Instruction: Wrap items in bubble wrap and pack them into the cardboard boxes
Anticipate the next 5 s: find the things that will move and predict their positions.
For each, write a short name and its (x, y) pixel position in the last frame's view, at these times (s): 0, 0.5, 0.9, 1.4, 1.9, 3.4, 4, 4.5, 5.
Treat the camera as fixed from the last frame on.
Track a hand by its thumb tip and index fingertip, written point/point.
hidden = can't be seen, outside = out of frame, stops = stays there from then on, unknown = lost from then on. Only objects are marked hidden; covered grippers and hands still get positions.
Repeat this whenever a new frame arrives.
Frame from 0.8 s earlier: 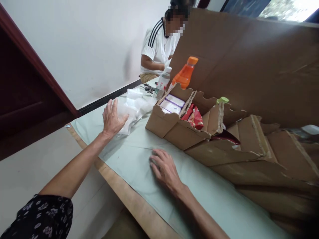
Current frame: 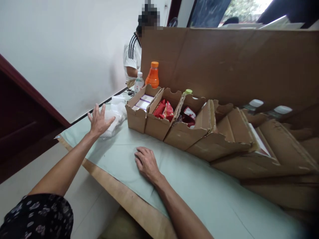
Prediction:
clear bubble wrap strip: hidden hidden hidden hidden hidden (119, 112) (117, 89) (167, 204) outside
left hand: (115, 118)/(105, 106) (150, 152)/(149, 138) (157, 169)/(156, 157) (158, 170)/(155, 156) (158, 171)/(156, 161) (119, 111)/(121, 106) (116, 84)/(116, 85) (165, 181)/(160, 175) outside/(202, 201)
right hand: (137, 159)/(134, 156) (136, 179)/(138, 174) outside outside unknown

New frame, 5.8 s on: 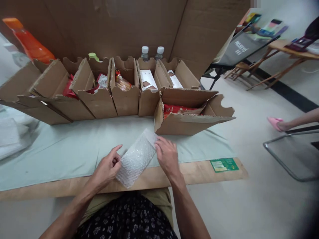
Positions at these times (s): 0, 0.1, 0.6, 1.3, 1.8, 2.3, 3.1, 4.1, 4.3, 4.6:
clear bubble wrap strip: (136, 159) (138, 152) (138, 154) (151, 153) (126, 145) (93, 134) stops
clear bubble wrap strip: hidden hidden hidden hidden hidden hidden (140, 163) (139, 160) (135, 158) (131, 159)
left hand: (122, 161)/(122, 146) (115, 156)/(116, 145) (106, 139)/(106, 129) (121, 153)/(122, 142) (93, 143)/(95, 140) (14, 133)/(5, 129) (114, 165)/(112, 152) (114, 164)/(113, 160) (109, 166)/(107, 158) (117, 165)/(121, 156)
right hand: (157, 144)/(153, 145) (170, 148)/(166, 148) (193, 156)/(192, 153) (180, 153)/(181, 148) (152, 149)/(155, 143) (140, 149)/(142, 144) (145, 161)/(142, 156) (171, 155)/(175, 145) (187, 156)/(188, 150) (138, 163)/(135, 154)

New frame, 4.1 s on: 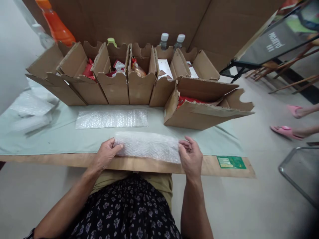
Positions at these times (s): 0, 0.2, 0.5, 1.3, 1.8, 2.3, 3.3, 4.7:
clear bubble wrap strip: (148, 146) (144, 144) (141, 144) (145, 145) (143, 149) (143, 148) (145, 141) (151, 154)
left hand: (127, 144)/(124, 142) (121, 147)/(118, 141) (128, 147)/(132, 140) (117, 122)/(119, 115) (122, 148)/(123, 146) (126, 169)/(134, 156) (135, 155)/(137, 144) (148, 155)/(152, 149)
right hand: (180, 144)/(185, 137) (197, 147)/(198, 143) (148, 147)/(145, 139) (175, 146)/(175, 139) (167, 138)/(164, 136) (156, 172)/(148, 150) (146, 155)/(141, 153) (152, 163)/(155, 143)

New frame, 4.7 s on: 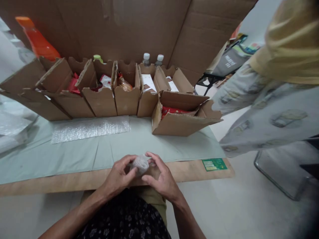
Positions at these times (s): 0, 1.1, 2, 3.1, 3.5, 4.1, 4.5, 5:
clear bubble wrap strip: (141, 165) (169, 120) (161, 139) (167, 132) (189, 125) (207, 120) hidden hidden
cardboard box with red snack packets: (182, 116) (188, 115) (180, 136) (185, 122) (196, 117) (204, 113) (198, 98) (195, 89)
cardboard box with white carton: (177, 81) (177, 81) (177, 81) (177, 81) (177, 81) (177, 81) (177, 81) (181, 93)
left hand: (137, 167)/(141, 160) (168, 126)/(175, 126) (159, 158)/(151, 135) (169, 158)/(156, 127) (174, 168)/(175, 144) (188, 145)/(187, 125) (165, 155)/(173, 148) (160, 152)/(167, 145)
right hand: (141, 175)/(143, 154) (173, 118)/(175, 121) (206, 148)/(200, 138) (231, 125)/(218, 110) unknown

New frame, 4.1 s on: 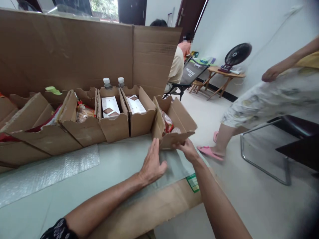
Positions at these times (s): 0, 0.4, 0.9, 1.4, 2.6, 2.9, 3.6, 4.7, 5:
clear bubble wrap strip: (50, 171) (50, 171) (50, 171) (50, 171) (50, 171) (47, 174) (69, 211) (61, 205) (63, 202)
cardboard box with red snack packets: (172, 125) (164, 110) (156, 104) stops
cardboard box with white carton: (139, 112) (139, 112) (136, 113) (182, 190) (131, 137) stops
left hand: (163, 165)/(158, 142) (143, 182)/(150, 171) (135, 183)/(141, 171) (140, 195)/(135, 161) (31, 206)/(37, 193) (15, 229)/(23, 213) (53, 204)/(54, 187) outside/(48, 211) outside/(37, 223)
right hand: (172, 144)/(172, 137) (165, 126)/(165, 121) (145, 122)/(142, 121) (234, 230)/(245, 197) (93, 166)/(88, 163) (88, 174)/(88, 176) (89, 227)/(84, 213) (79, 232)/(82, 209) outside

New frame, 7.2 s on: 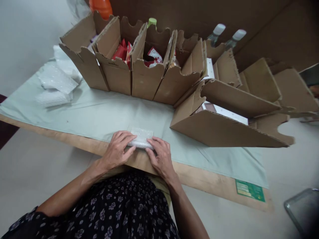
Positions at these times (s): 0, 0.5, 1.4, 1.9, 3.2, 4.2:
clear bubble wrap strip: (141, 139) (139, 133) outside (274, 129) (264, 133) (230, 158)
cardboard box with white carton: (227, 118) (227, 118) (225, 122) (225, 122) (212, 121) (178, 137)
left hand: (134, 144)/(138, 137) (132, 140)/(125, 127) (213, 122)/(245, 110) (212, 121)/(233, 115) (200, 127)/(197, 102) (163, 151)/(158, 127)
right hand: (147, 147)/(145, 139) (147, 139)/(144, 132) outside (291, 125)/(288, 127) (275, 162)/(283, 146) (208, 181)/(239, 171)

